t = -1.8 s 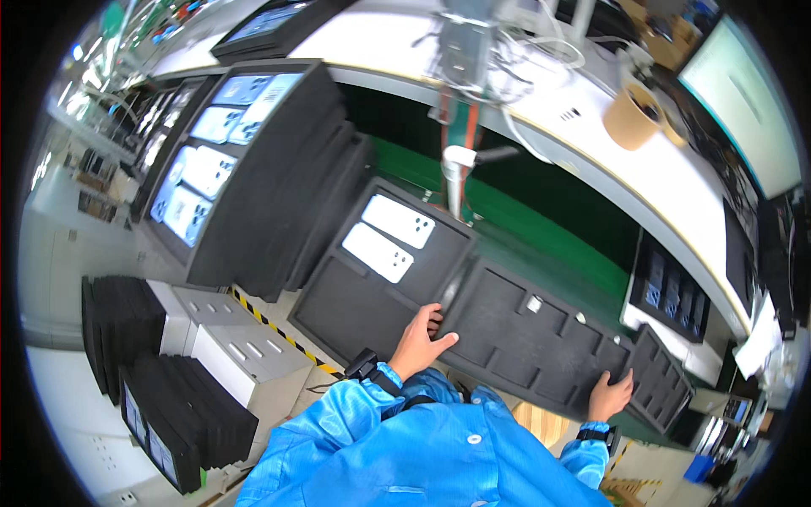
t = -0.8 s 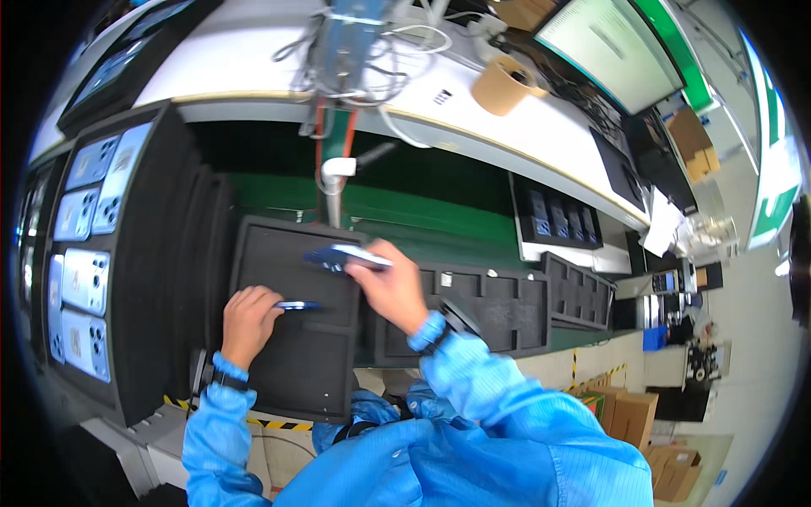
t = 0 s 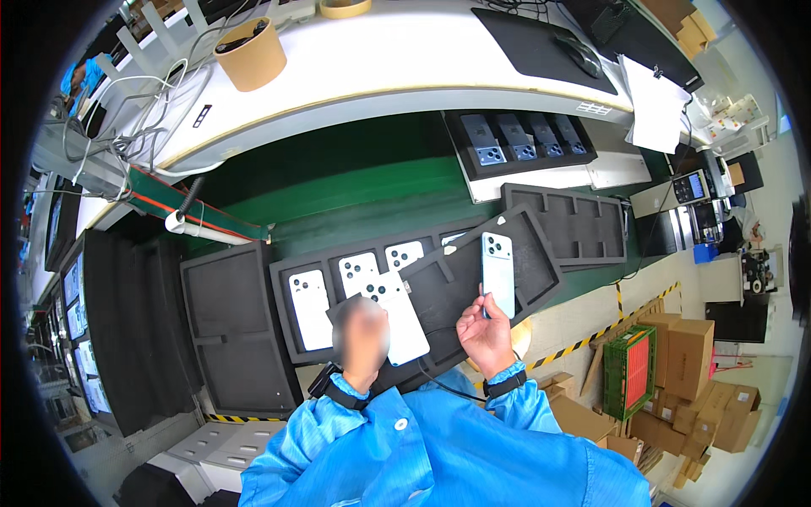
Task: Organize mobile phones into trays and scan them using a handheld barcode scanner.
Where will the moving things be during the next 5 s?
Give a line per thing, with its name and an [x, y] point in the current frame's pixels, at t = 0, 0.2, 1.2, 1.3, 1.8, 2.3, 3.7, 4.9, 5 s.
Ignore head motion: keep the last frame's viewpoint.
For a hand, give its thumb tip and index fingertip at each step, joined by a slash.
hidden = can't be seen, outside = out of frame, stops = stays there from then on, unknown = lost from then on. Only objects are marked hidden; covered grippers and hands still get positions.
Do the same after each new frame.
black four-slot foam tray: [450, 294] [427, 301] [397, 306] [395, 309] [392, 298] [398, 285] [393, 292] stops
light blue phone: [498, 275] [459, 262] [474, 288] [474, 277] stops
light blue phone: [395, 318] [372, 314] [361, 320] [359, 320] [356, 300] stops
black two-compartment foam tray: [237, 332] [237, 332] [237, 332] [237, 332] [237, 332] [246, 327] [194, 481] hidden hidden
black two-compartment foam tray: hidden hidden hidden hidden hidden hidden [203, 431] [227, 346] [235, 340]
left hand: [382, 311]/[381, 309] [364, 309]/[363, 306] [354, 320]/[350, 303] [353, 321]/[346, 303] [300, 333]/[275, 322] [280, 388]/[265, 403] [245, 499]/[234, 492] [271, 400]/[257, 388] [260, 381]/[245, 372]
right hand: [490, 293]/[482, 287] [464, 289]/[450, 283] [479, 314]/[470, 317] [484, 329]/[478, 330] [507, 280]/[510, 267] [514, 267]/[521, 251] [252, 487]/[234, 459] [310, 410]/[310, 400] [298, 398]/[298, 386]

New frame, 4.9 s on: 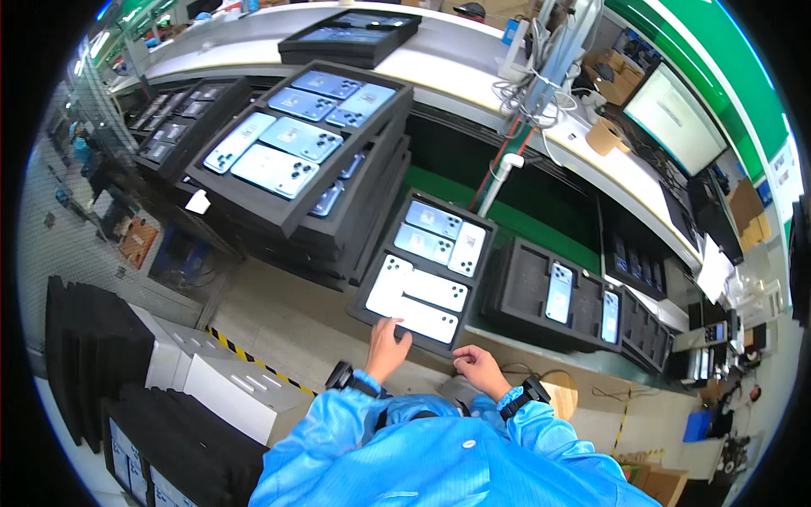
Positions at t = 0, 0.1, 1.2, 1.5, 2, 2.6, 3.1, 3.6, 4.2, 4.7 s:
light blue phone: [389, 285] [389, 285] [441, 312] [515, 284] [532, 284] [523, 285] [525, 284] hidden hidden hidden
light blue phone: [436, 290] [436, 290] [544, 256] [587, 318] [583, 316] [580, 314] [580, 314] hidden hidden hidden
black four-slot foam tray: [646, 336] [646, 336] [646, 336] [646, 336] [646, 336] [646, 336] [658, 312] [587, 297] [570, 294] [572, 293]
left hand: [413, 340]/[406, 323] [403, 321]/[393, 305] [434, 322]/[432, 315] [510, 290]/[505, 285] [528, 307]/[525, 283] [525, 301]/[521, 280] [526, 301]/[523, 282] [503, 308]/[494, 295] [506, 308]/[490, 284] [511, 293]/[493, 288]
right hand: [456, 364]/[455, 357] [451, 349]/[450, 341] [551, 283]/[552, 272] [576, 335]/[583, 329] [579, 344]/[585, 330] [620, 365]/[626, 370] [634, 365]/[641, 362] [563, 338]/[568, 332] [597, 349]/[601, 361] [618, 337]/[618, 338]

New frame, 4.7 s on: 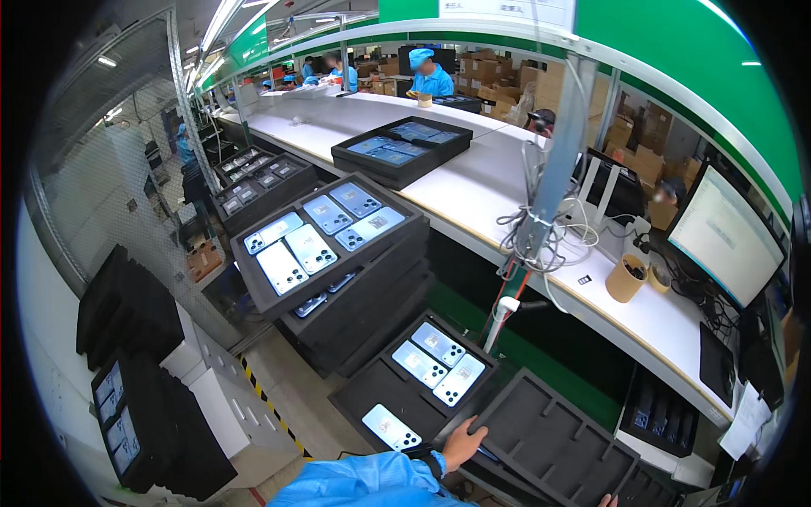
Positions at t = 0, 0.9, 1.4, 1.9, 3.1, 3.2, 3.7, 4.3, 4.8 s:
light blue phone: [392, 428] [392, 428] [391, 431] [397, 430] [540, 440] [545, 441] [547, 431] stops
light blue phone: [459, 379] [459, 379] [459, 379] [469, 386] [590, 474] [597, 470] stops
light blue phone: [419, 364] [419, 364] [419, 364] [419, 364] [419, 364] [419, 364] [420, 363] [417, 378] [379, 425]
left hand: [485, 428]/[476, 417] [459, 435]/[456, 422] [379, 430]/[393, 412] [391, 434]/[390, 427] [521, 460]/[540, 431] [524, 468]/[541, 444] [414, 383]/[420, 372] [420, 386]/[430, 380] [375, 413]/[377, 415]
right hand: [607, 492]/[611, 492] [590, 498]/[596, 485] [499, 427]/[497, 415] [468, 379]/[463, 374] [595, 480]/[611, 469] [595, 480]/[616, 465] [451, 362]/[451, 353] [436, 362]/[449, 338] [458, 348]/[471, 338]

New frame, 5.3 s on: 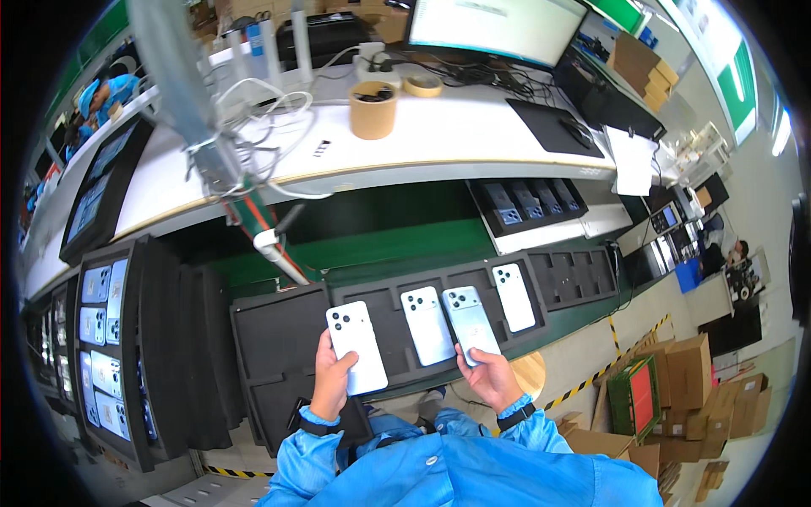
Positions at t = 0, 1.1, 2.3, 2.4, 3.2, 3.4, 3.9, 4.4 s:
black two-compartment foam tray: [291, 370] [291, 370] [310, 370] [308, 373] outside hidden hidden hidden
light blue phone: [356, 347] [375, 331] hidden hidden hidden hidden hidden hidden
black four-slot foam tray: [573, 276] [568, 275] [435, 315] [432, 315] hidden hidden hidden [429, 325]
left hand: [356, 356]/[344, 325] [455, 357]/[430, 333] [308, 440]/[311, 439] [303, 445]/[306, 441] unknown
right hand: [472, 349]/[469, 335] [567, 298]/[563, 302] [474, 333]/[471, 355] [473, 335]/[471, 358] [266, 498]/[260, 490] outside outside [427, 414]/[426, 412]

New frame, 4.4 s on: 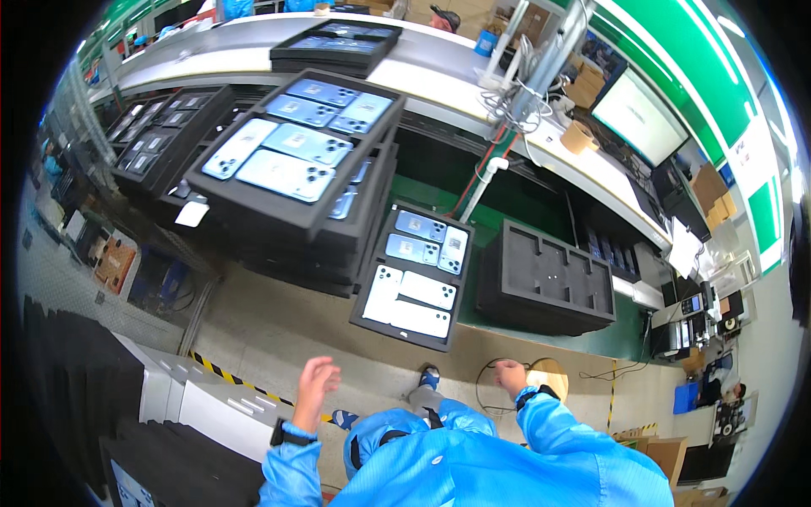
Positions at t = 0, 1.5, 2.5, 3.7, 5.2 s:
light blue phone: [428, 290] [570, 277] [599, 283] stops
light blue phone: [418, 318] [463, 271] [551, 267] stops
light blue phone: [383, 293] [383, 293] [369, 297] [473, 252] [523, 258]
light blue phone: [412, 250] [412, 250] [412, 250] [575, 278] [577, 279]
left hand: [329, 368]/[331, 363] [465, 287]/[449, 250] [374, 317]/[355, 300] [461, 266]/[450, 236] [397, 255]/[398, 251]
right hand: [494, 366]/[491, 366] [574, 301]/[585, 298] [493, 273]/[484, 264] [579, 288]/[585, 283] [592, 276]/[588, 276]

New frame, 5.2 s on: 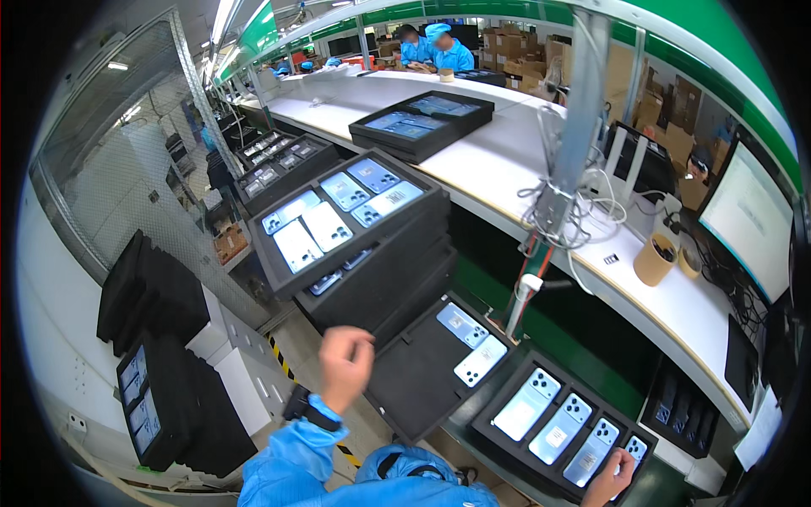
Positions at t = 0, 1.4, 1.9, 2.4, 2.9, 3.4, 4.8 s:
black two-compartment foam tray: [433, 366] [435, 370] [438, 375] [417, 387] [344, 256] [332, 214] [380, 199]
left hand: [362, 342]/[364, 339] [487, 385]/[476, 365] [336, 406]/[337, 404] [345, 393]/[362, 397] [352, 420]/[359, 419] [307, 376]/[311, 377] [482, 362]/[482, 358]
right hand: [620, 454]/[618, 452] [438, 480]/[442, 475] [447, 426]/[457, 428] [443, 457]/[449, 448] [401, 336]/[412, 319] [373, 250]/[406, 241] outside

